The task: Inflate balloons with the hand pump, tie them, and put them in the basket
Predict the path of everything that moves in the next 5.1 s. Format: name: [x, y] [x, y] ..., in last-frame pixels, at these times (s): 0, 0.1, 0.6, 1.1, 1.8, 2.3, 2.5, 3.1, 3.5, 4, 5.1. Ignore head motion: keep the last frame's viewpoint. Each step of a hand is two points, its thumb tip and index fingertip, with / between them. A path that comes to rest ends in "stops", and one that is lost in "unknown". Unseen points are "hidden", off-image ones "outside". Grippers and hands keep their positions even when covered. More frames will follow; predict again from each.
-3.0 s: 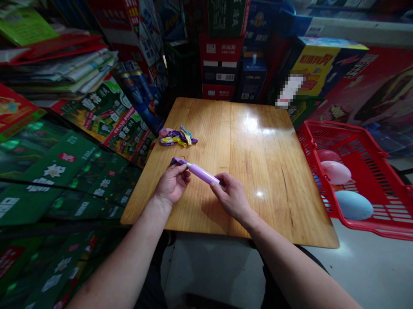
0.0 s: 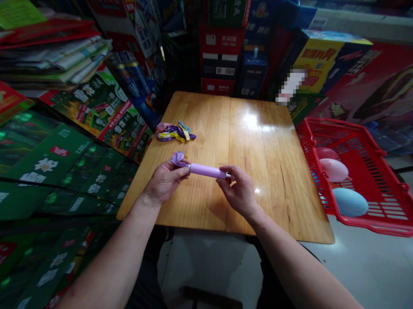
purple hand pump: [207, 171] [208, 171] [207, 170] [205, 168] [205, 161] [203, 156] [208, 163] [213, 162] [209, 162] [200, 156] [197, 155]
purple balloon: [178, 159] [178, 157] [177, 158] [179, 157] [174, 154] [159, 149] [171, 158] [172, 156] [171, 152] [155, 149] [154, 150]
left hand: [189, 170]/[187, 163] [190, 169]/[187, 162] [189, 167]/[186, 162] [189, 162]/[190, 158] [184, 156]/[187, 151] [182, 154]/[184, 148] [192, 159]/[194, 154] [195, 159]/[196, 155] [192, 157]/[194, 154] [181, 154]/[185, 148] [180, 152]/[185, 147]
right hand: [220, 180]/[220, 172] [220, 179]/[221, 170] [218, 179]/[219, 172] [215, 179]/[216, 172] [239, 165]/[236, 164] [244, 163]/[243, 161] [234, 168]/[232, 167] [237, 166]/[235, 165] [235, 164]/[232, 162] [241, 164]/[241, 162] [244, 162]/[246, 160]

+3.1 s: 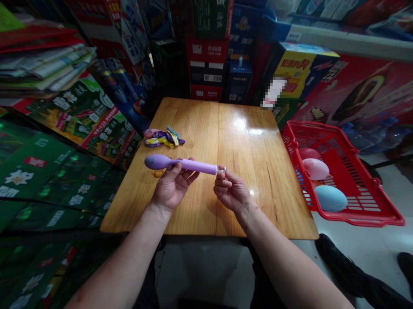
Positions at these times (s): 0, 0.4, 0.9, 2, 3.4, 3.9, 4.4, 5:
purple hand pump: [199, 167] [195, 167] [186, 162] [183, 161] [196, 170] [190, 166] [187, 161] [189, 164]
purple balloon: [157, 162] [157, 159] [139, 157] [138, 158] [148, 167] [143, 162] [137, 158] [138, 158]
left hand: [181, 165]/[182, 161] [179, 163]/[180, 160] [166, 160]/[171, 154] [165, 158]/[171, 153] [179, 167]/[182, 160] [175, 163]/[175, 156] [170, 160]/[170, 153] [171, 162]/[172, 154]
right hand: [223, 170]/[221, 168] [221, 168]/[218, 166] [226, 167]/[226, 166] [230, 165]/[231, 163] [220, 170]/[219, 168] [227, 167]/[223, 166] [232, 166]/[228, 164] [228, 168]/[224, 166]

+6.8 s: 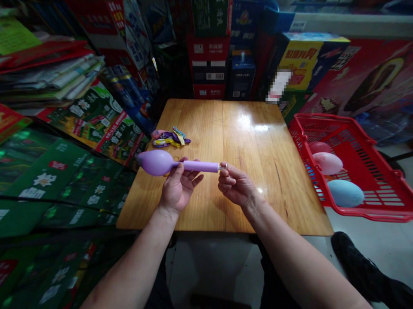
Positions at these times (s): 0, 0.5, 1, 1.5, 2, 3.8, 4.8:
purple hand pump: [201, 167] [198, 165] [201, 165] [199, 166] [197, 166] [181, 166] [180, 159]
purple balloon: [156, 162] [153, 161] [159, 159] [157, 159] [154, 161] [132, 162] [133, 157]
left hand: [181, 163]/[186, 157] [177, 161]/[182, 155] [180, 162]/[187, 156] [180, 161]/[186, 156] [180, 164]/[186, 159] [162, 163]/[168, 157] [164, 157]/[170, 152]
right hand: [225, 165]/[224, 164] [229, 164]/[228, 162] [225, 165]/[225, 163] [225, 165]/[224, 164] [221, 167]/[220, 165] [129, 295]/[130, 295] [226, 162]/[226, 160]

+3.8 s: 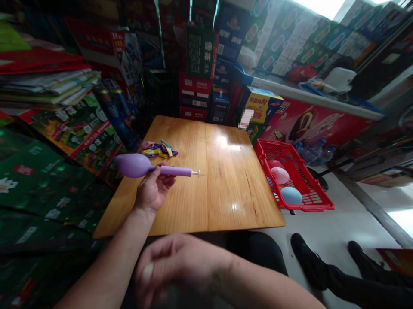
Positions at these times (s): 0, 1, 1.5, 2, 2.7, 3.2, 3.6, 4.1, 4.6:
purple hand pump: [176, 171] [175, 165] [187, 170] [189, 172] [189, 171] [190, 171] [189, 170] [180, 166] [188, 172]
purple balloon: [134, 165] [135, 161] [152, 163] [154, 165] [154, 163] [157, 163] [150, 164] [140, 162] [154, 164]
left hand: [160, 167]/[165, 163] [161, 163]/[165, 160] [171, 166]/[175, 163] [176, 168]/[179, 166] [174, 166]/[177, 163] [177, 168]/[180, 166] [173, 166]/[177, 162] [165, 164]/[170, 161] [172, 167]/[176, 165]
right hand: [153, 250]/[149, 255] [211, 169]/[211, 167] [209, 170]/[208, 169] [207, 174]/[207, 171] [209, 171]/[208, 170] [208, 174]/[206, 171] [214, 171]/[213, 170] [215, 171]/[214, 169] [211, 173]/[209, 171]

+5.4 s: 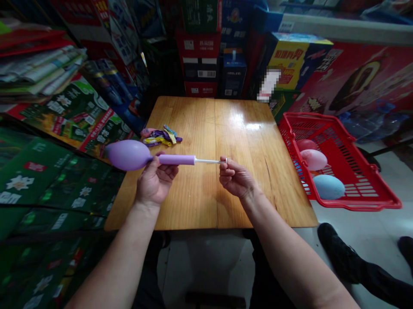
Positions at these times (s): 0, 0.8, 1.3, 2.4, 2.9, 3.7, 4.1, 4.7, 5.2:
purple hand pump: [177, 160] [195, 166] [177, 159] [188, 163] [193, 165] [177, 159] [192, 166] stops
purple balloon: [128, 155] [149, 154] [127, 155] [143, 156] [145, 157] [122, 157] [144, 159] [146, 157] [147, 157]
left hand: [161, 158]/[167, 154] [174, 163]/[179, 158] [160, 157]/[167, 154] [167, 159]/[174, 156] [173, 161]/[179, 158] [159, 158]/[166, 153] [173, 161]/[179, 158] [175, 162]/[180, 158] [176, 164]/[181, 160]

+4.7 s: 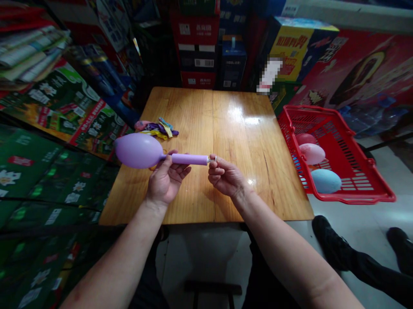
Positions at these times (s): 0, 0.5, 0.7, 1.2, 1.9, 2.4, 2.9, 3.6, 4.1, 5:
purple balloon: [139, 150] [140, 150] [140, 149] [135, 153] [136, 150] [136, 153] [136, 152] [140, 151] [125, 153] [136, 151]
left hand: [170, 156]/[176, 152] [171, 158]/[177, 153] [167, 155]/[173, 152] [169, 158]/[175, 154] [166, 156]/[173, 152] [169, 159]/[175, 154] [166, 155]/[172, 151] [169, 157]/[174, 153] [161, 154]/[167, 150] [169, 157]/[175, 153]

